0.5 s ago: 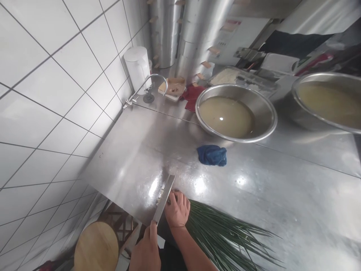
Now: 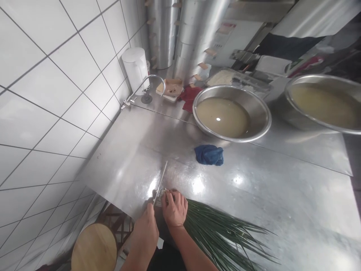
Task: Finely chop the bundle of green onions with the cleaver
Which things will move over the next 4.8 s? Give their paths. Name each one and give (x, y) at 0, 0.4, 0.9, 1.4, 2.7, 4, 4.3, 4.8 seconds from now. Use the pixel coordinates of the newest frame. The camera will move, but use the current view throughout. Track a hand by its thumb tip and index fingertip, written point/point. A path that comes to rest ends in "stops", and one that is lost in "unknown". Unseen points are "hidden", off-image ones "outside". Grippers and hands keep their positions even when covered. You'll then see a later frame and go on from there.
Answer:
steel cleaver: (160, 184) (162, 200) (163, 186) (162, 202) (167, 194) (167, 194) (166, 198) (166, 201)
left hand: (149, 215)/(153, 207) (143, 241)/(151, 223) (148, 220)/(154, 214) (143, 241)/(151, 223) (145, 235)/(154, 218) (146, 235)/(153, 220) (147, 234)/(153, 218) (144, 242)/(153, 222)

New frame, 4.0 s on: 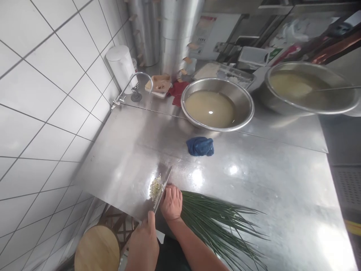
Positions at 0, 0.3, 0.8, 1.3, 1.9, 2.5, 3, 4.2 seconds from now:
steel cleaver: (162, 189) (162, 193) (161, 196) (163, 191) (164, 185) (166, 183) (164, 197) (165, 200)
right hand: (165, 191)/(164, 191) (165, 191)/(164, 190) (166, 192)/(164, 191) (168, 196)/(164, 189) (167, 193)/(166, 190) (168, 193)/(167, 191) (168, 194)/(167, 191) (171, 195)/(168, 194)

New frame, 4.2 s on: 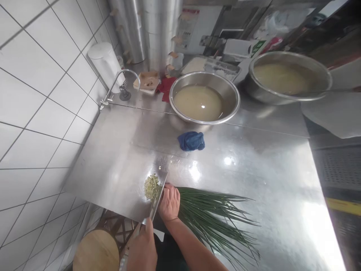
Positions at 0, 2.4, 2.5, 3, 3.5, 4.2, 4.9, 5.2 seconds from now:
steel cleaver: (159, 196) (162, 183) (162, 183) (165, 185) (168, 183) (166, 192) (165, 198) (165, 181)
bundle of green onions: (201, 211) (202, 213) (202, 212) (206, 213) stops
left hand: (143, 235)/(148, 216) (151, 217)/(152, 203) (151, 216)/(152, 203) (150, 223)/(156, 210) (154, 218)/(158, 206) (152, 228)/(157, 213) (152, 235)/(156, 217) (155, 213)/(158, 202)
right hand: (164, 191)/(161, 190) (171, 198)/(169, 188) (170, 196)/(169, 188) stops

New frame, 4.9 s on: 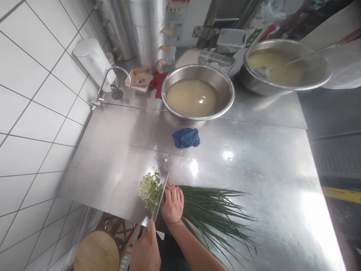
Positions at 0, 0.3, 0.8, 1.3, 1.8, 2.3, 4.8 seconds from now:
steel cleaver: (160, 196) (160, 180) (165, 181) (162, 199) (162, 187) (164, 180) (168, 184)
left hand: (147, 235)/(151, 217) (149, 213)/(153, 201) (151, 220)/(156, 209) (145, 242)/(151, 222) (148, 230)/(153, 211) (154, 215)/(157, 204) (156, 219)/(158, 206)
right hand: (165, 192)/(163, 188) (165, 192)/(163, 188) (166, 192)/(164, 188) (167, 192)/(164, 189) (167, 193)/(165, 189) (168, 193)/(165, 190) (171, 199)/(173, 188)

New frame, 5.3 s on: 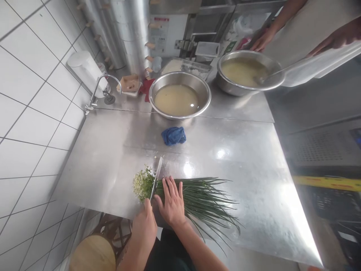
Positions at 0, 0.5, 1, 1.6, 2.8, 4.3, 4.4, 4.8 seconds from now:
steel cleaver: (156, 178) (156, 179) (157, 178) (159, 177) (159, 193) (161, 191) (164, 181) (163, 176)
right hand: (158, 195)/(163, 180) (163, 199)/(161, 179) (163, 187)/(162, 179) (162, 186)/(161, 181) (164, 186)/(162, 181) stops

